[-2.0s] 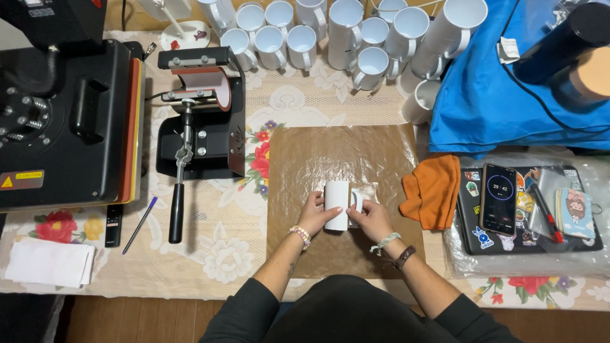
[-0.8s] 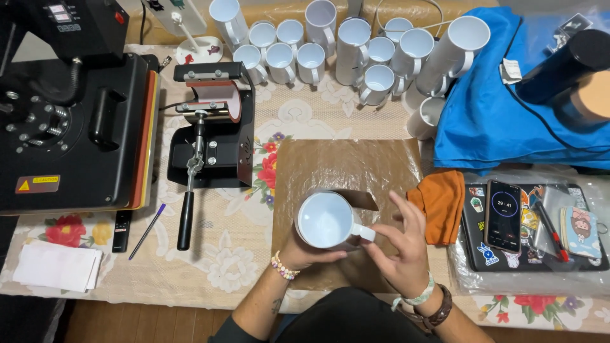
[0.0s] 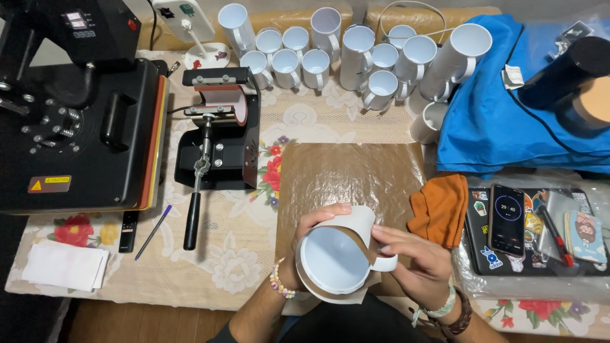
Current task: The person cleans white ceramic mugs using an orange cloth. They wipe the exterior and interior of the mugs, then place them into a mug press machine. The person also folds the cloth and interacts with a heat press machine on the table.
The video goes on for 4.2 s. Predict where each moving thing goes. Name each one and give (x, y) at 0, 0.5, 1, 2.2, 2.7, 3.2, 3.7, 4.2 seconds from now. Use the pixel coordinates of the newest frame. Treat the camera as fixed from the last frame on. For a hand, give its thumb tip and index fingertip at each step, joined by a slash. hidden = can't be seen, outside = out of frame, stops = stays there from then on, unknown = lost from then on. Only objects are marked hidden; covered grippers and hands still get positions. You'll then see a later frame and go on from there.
white mug with white and brown sheet wrap: (335, 259) (335, 224) (340, 231) (346, 211) (339, 193) (338, 196) (337, 206) (337, 212)
left hand: (344, 256)/(330, 219) (312, 234)/(317, 186) (323, 243)/(333, 182) (333, 219)/(333, 168) (330, 201)/(323, 145) (344, 203)/(310, 151) (350, 230)/(302, 169) (356, 244)/(298, 186)
right hand: (380, 258)/(381, 248) (357, 277)/(379, 225) (363, 264)/(362, 243) (355, 237)/(359, 218) (346, 218)/(350, 202) (361, 223)/(363, 195) (359, 230)/(368, 213) (362, 232)/(368, 223)

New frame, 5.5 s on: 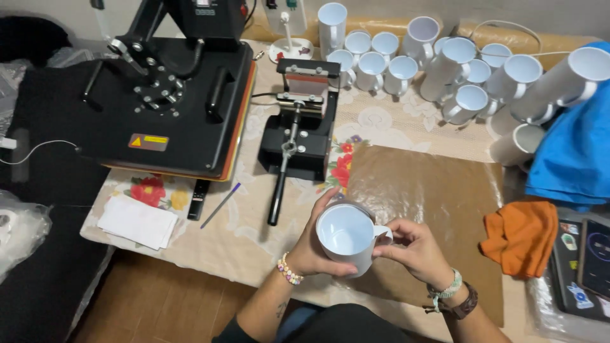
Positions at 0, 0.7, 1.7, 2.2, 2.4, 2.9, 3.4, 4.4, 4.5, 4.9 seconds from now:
white mug with white and brown sheet wrap: (347, 237) (356, 100) (347, 110) (335, 104) (324, 98) (303, 92) (298, 93) (305, 87) stops
black mug press lever: (276, 198) (276, 198) (289, 205) (288, 204) (288, 204) (291, 205) (288, 204) (274, 97) (279, 85) (288, 98)
left hand: (354, 268)/(336, 185) (283, 216)/(277, 191) (289, 229)/(296, 211) (291, 231)/(294, 210) (290, 231)/(294, 210) (279, 231)/(295, 210) (283, 221)/(290, 213) (283, 93)/(276, 94) (287, 83)/(280, 87) (289, 63)/(292, 74)
right hand: (373, 252)/(378, 239) (368, 107)/(380, 101) (355, 112)/(364, 106) (336, 101)/(346, 100) (327, 97)/(337, 96) (326, 86)/(324, 90) (312, 90)/(310, 89) (360, 114)/(362, 103) (366, 140)/(367, 126) (369, 194)/(373, 162)

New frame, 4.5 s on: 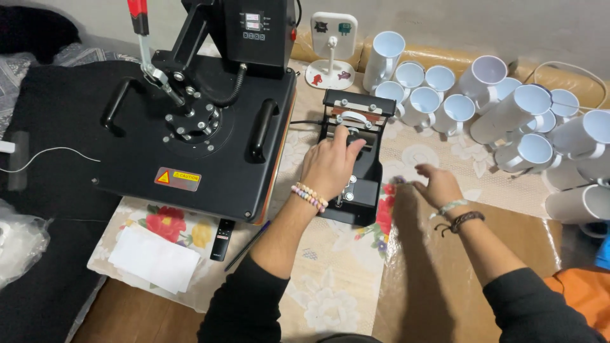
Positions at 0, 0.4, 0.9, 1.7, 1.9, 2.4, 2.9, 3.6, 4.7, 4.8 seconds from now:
orange cloth: (584, 294) (584, 294) (584, 294) (584, 294) (584, 294) (584, 294) (584, 294) (584, 294) outside outside
left hand: (365, 142)/(348, 140) (361, 113)/(354, 119) (301, 58)/(302, 53) (305, 71)/(293, 52) (272, 71)/(253, 37) (270, 80)/(262, 41) (346, 278)/(349, 258) outside outside/(504, 322) outside
right hand: (415, 184)/(415, 168) (409, 239)/(414, 204) (406, 243)/(413, 208) (406, 244)/(412, 209) (406, 244)/(412, 208) (406, 244)/(412, 208) (438, 296)/(437, 304) (501, 317)/(506, 305) outside outside

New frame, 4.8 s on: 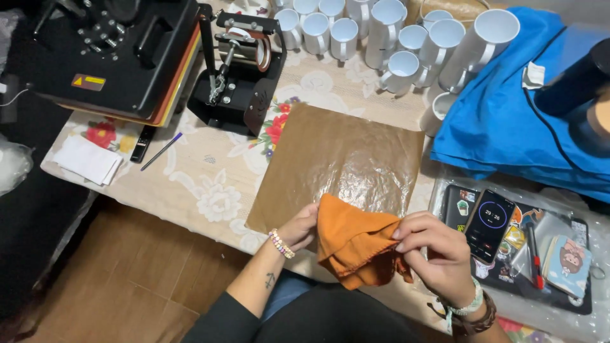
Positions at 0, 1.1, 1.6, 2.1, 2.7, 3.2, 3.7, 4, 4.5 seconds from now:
orange cloth: (357, 242) (326, 224) (306, 212) (342, 192) (334, 210) (331, 203) (323, 184) (333, 193) (316, 201)
left hand: (328, 212)/(340, 208) (326, 233)/(310, 218) (300, 205)/(287, 197) (263, 186)/(270, 178) (253, 170)/(255, 171) (267, 183)/(268, 172) (309, 195)/(324, 177) (318, 211)/(322, 183) (311, 213)/(312, 196)
right hand: (401, 239)/(399, 252) (333, 234)/(325, 202) (327, 214)/(331, 209) (386, 190)/(385, 180) (412, 193)/(413, 192) (393, 209)/(395, 205) (336, 183)/(332, 179) (329, 196)/(330, 192) (308, 208)/(305, 201)

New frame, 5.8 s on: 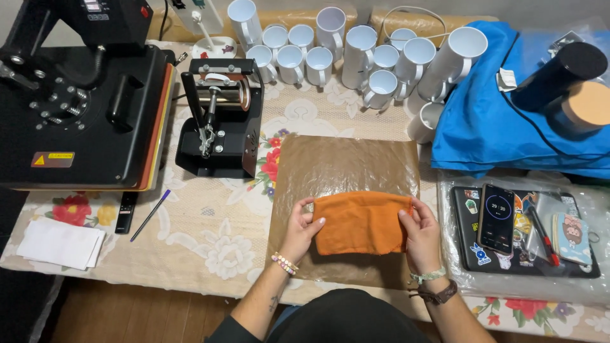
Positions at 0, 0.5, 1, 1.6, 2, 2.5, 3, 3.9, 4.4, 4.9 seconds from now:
white mug with white paper wrap: (360, 47) (360, 47) (360, 47) (360, 47) (360, 47) (360, 46) (338, 157) (331, 263) (313, 223) (313, 225)
orange cloth: (361, 223) (366, 216) (356, 219) (340, 220) (330, 211) stops
left hand: (325, 220)/(315, 199) (344, 228)/(333, 192) (354, 232)/(345, 215) (331, 226)/(330, 215) (317, 222)/(310, 203) (315, 222)/(308, 203) (317, 196)/(294, 161) (330, 292)/(339, 219) (287, 227)/(336, 191) (280, 217)/(341, 196)
right hand: (399, 211)/(408, 201) (392, 215)/(384, 201) (349, 247)/(357, 217) (353, 218)/(348, 197) (359, 80)/(371, 64) (367, 57)/(368, 66) (364, 160)/(363, 174) (372, 248)/(360, 238) (357, 224)/(351, 211) (324, 273)/(347, 219)

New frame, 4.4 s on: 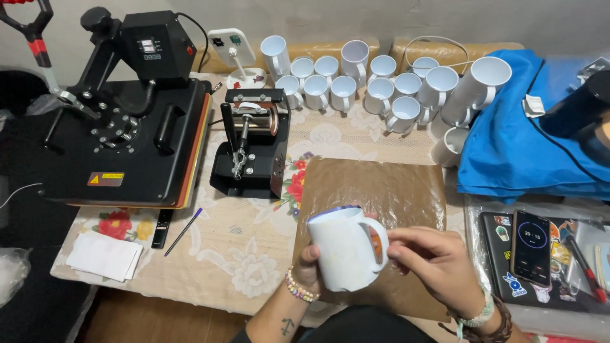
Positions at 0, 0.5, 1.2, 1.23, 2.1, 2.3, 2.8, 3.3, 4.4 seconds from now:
white mug with white paper wrap: (345, 249) (344, 250) (350, 255) (350, 255) (293, 244) (295, 255) (297, 262) (298, 261) (337, 235)
orange cloth: (376, 244) (376, 244) (376, 244) (376, 244) (376, 244) (376, 244) (376, 244) (376, 244) (394, 214)
left hand: (321, 251)/(366, 217) (313, 241)/(371, 222) (325, 253)/(375, 221) (325, 253)/(375, 221) (285, 240)/(291, 230) (291, 249)/(290, 241) (293, 256)/(291, 247) (293, 255)/(292, 246) (344, 256)/(326, 211)
right hand: (389, 251)/(382, 238) (355, 298)/(379, 246) (363, 289)/(376, 243) (363, 288)/(380, 236) (399, 240)/(419, 218) (402, 224)/(423, 203) (443, 158)/(455, 151) (444, 158)/(453, 148) (391, 229)/(390, 206)

